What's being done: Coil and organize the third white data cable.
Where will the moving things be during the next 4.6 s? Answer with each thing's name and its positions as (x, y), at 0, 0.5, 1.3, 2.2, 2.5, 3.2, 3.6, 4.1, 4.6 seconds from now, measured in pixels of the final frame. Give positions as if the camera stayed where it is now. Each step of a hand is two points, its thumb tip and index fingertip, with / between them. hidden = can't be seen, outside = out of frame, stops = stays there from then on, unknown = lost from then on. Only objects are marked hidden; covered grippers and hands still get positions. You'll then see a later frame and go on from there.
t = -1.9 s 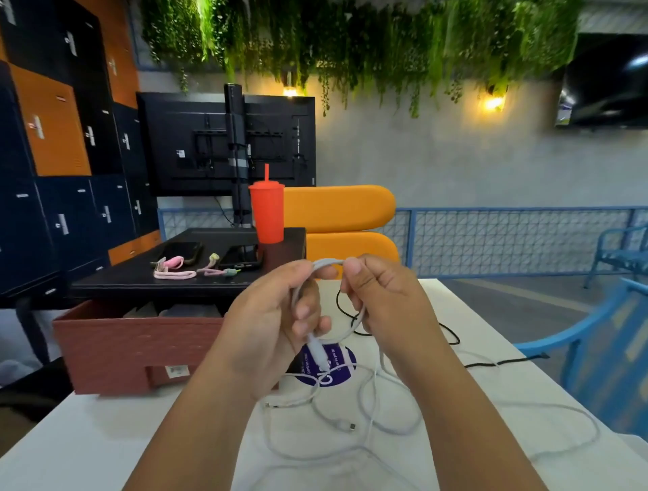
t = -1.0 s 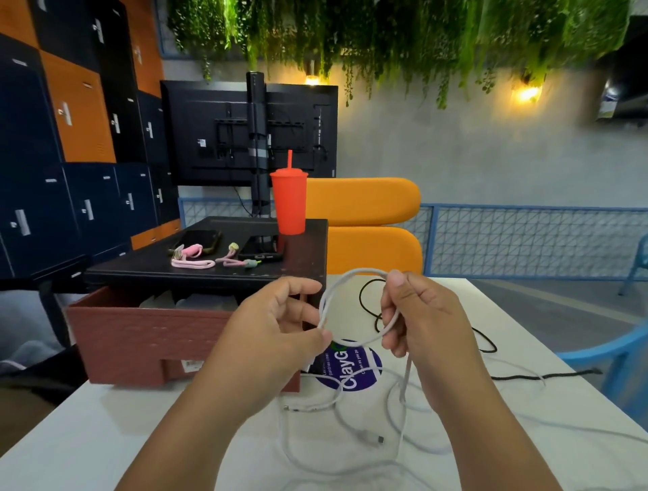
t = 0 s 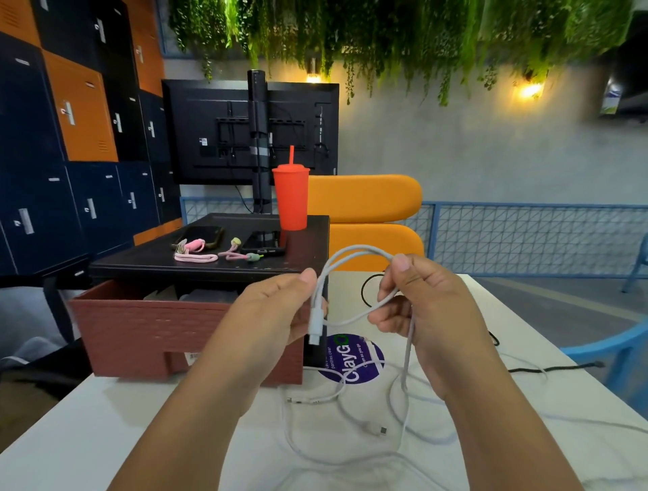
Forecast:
thick white data cable: (356, 290) (334, 327) (299, 291) (354, 320) (358, 312) (345, 308) (353, 328) (350, 320) (315, 280)
left hand: (311, 266)/(337, 310) (319, 275)/(340, 319) (282, 262)/(296, 229) (336, 276)/(331, 322) (336, 273)/(339, 317) (324, 268)/(362, 284) (368, 321)/(367, 341) (352, 290)/(384, 315) (281, 258)/(312, 250)
right hand: (388, 253)/(379, 292) (355, 276)/(354, 313) (352, 323)/(371, 349) (379, 267)/(387, 310) (394, 239)/(385, 286) (406, 247)/(397, 289) (419, 237)/(402, 279) (454, 214)/(429, 257) (345, 313)/(327, 322)

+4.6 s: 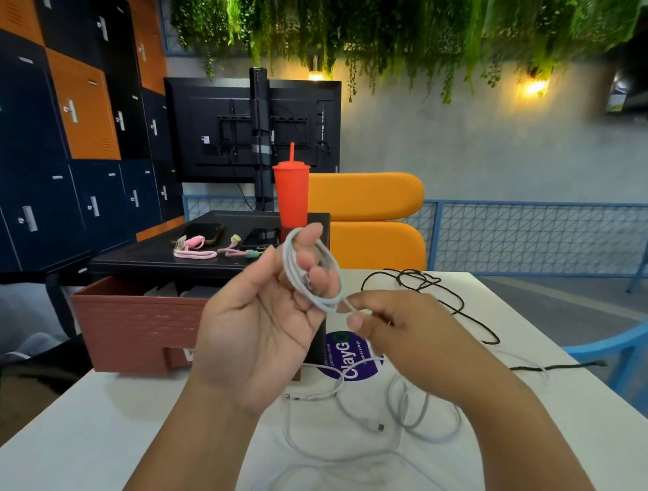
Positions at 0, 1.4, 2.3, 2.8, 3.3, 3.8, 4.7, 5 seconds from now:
thick white data cable: (312, 275) (333, 309) (300, 288) (269, 270) (312, 293) (310, 312) (326, 303) (314, 291)
left hand: (277, 254)/(309, 245) (335, 262)/(333, 304) (274, 246)/(287, 269) (248, 246)/(275, 229) (345, 298)/(359, 289) (299, 272)/(318, 318) (304, 261)/(311, 317) (284, 252)/(298, 305)
right hand: (341, 309)/(323, 317) (351, 275)/(342, 285) (369, 280)/(362, 292) (310, 351)/(331, 374) (300, 334)/(308, 357) (354, 314)/(372, 297) (342, 302)/(340, 255) (314, 306)/(321, 287)

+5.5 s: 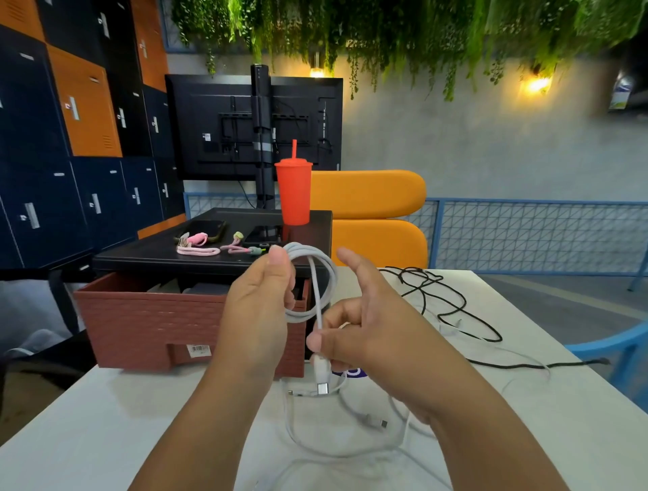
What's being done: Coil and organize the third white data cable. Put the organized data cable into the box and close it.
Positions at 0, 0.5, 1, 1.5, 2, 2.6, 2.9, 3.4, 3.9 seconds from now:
thick white data cable: (309, 283) (322, 281) (330, 276) (343, 285) (412, 390) (457, 455) (453, 458) (445, 457) (445, 457)
left hand: (279, 239)/(294, 290) (278, 234)/(292, 290) (286, 241)/(315, 285) (314, 261)/(345, 267) (384, 387)/(400, 392) (428, 432)/(428, 425) (414, 402)/(409, 384) (286, 289)/(286, 281) (257, 303)/(253, 319)
right hand: (301, 339)/(323, 241) (380, 260)/(384, 255) (349, 269)/(367, 263) (350, 296)/(349, 250) (431, 389)/(404, 366) (465, 465)/(461, 435) (456, 435)/(463, 415) (331, 277)/(332, 257) (299, 261)/(301, 250)

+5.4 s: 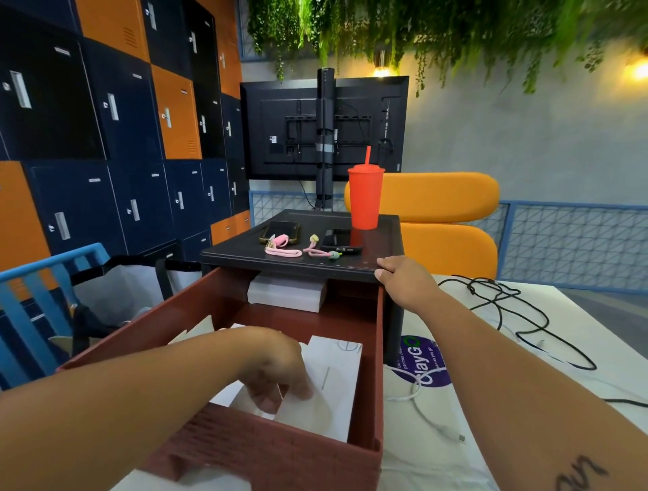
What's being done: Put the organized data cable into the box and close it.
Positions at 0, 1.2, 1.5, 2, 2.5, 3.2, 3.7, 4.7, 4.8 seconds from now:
red-brown plastic drawer: (218, 440) (218, 440) (218, 440) (218, 440) (218, 440) (220, 427) (256, 365) (287, 323) (286, 322)
white cardboard box with flap: (322, 387) outside outside outside outside stops
left hand: (304, 391)/(296, 398) (554, 334)/(511, 251) outside/(583, 451) outside (365, 399)/(352, 365) (331, 405)/(298, 416) (350, 342)/(325, 348) (362, 342)/(346, 294) (390, 371)/(378, 325)
right hand: (377, 268)/(377, 257) outside outside outside (454, 301)/(453, 277) (394, 275)/(392, 259) (394, 266)/(395, 283) (438, 327)/(431, 308) (495, 356)/(481, 361)

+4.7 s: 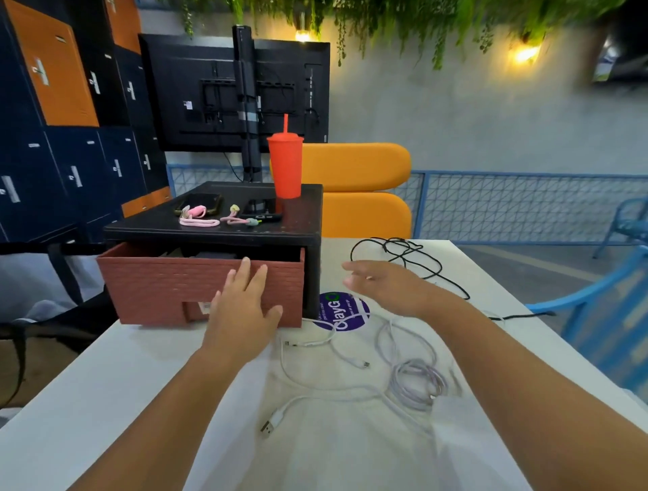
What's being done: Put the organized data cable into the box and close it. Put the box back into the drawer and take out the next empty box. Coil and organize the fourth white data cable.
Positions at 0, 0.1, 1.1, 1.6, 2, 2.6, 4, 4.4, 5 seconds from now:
thick white data cable: (417, 384) (417, 384) (417, 384) (417, 384) (409, 389) (400, 312) hidden hidden hidden
thin white data cable: (329, 388) (329, 388) (329, 388) (329, 388) (329, 388) (329, 388) (329, 388) (351, 391) (378, 345)
white cardboard box with flap: (474, 445) (474, 445) (513, 445) (306, 300) (307, 318) (337, 343) (219, 331) (225, 331) (225, 327)
left hand: (279, 298)/(262, 257) (303, 319)/(292, 281) (459, 463)/(440, 382) (290, 334)/(243, 258) (283, 355)/(248, 286) (307, 368)/(288, 300) (170, 342)/(147, 287) (181, 337)/(185, 319) (219, 336)/(177, 322)
right hand: (340, 275)/(337, 261) (381, 291)/(374, 298) (438, 395)/(418, 383) (411, 313)/(404, 306) (417, 358)/(406, 361) (429, 310)/(421, 295) (354, 379)/(337, 357) (388, 372)/(371, 369) (423, 385)/(403, 367)

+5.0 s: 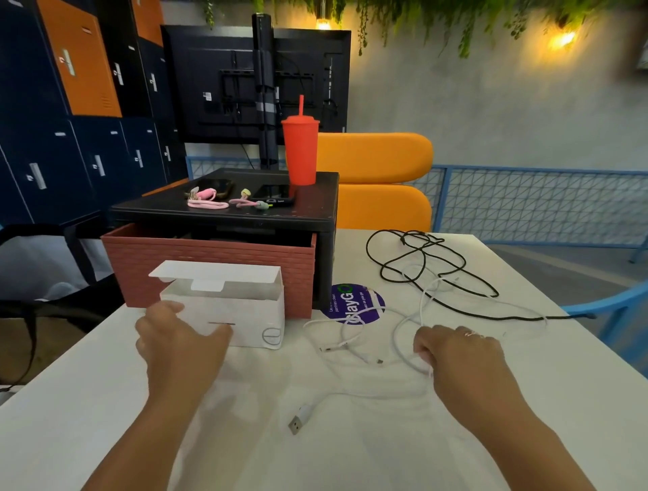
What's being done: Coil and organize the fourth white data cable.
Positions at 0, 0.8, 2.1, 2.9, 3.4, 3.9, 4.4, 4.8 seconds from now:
thin white data cable: (395, 339) (303, 308) (313, 341) (350, 390) (340, 389) (312, 352) (302, 358) (370, 388)
left hand: (223, 322)/(181, 306) (253, 299)/(264, 304) (292, 311)/(313, 303) (348, 374)/(355, 403) (339, 356)/(314, 392) (297, 336)/(323, 315) (291, 323)/(318, 304) (351, 365)/(361, 395)
right hand: (444, 387)/(422, 365) (466, 333)/(448, 332) (357, 376)/(343, 368) (344, 362)/(331, 351) (333, 348)/(359, 402) (352, 343)/(365, 368) (324, 407)/(343, 416) (355, 352)/(362, 354)

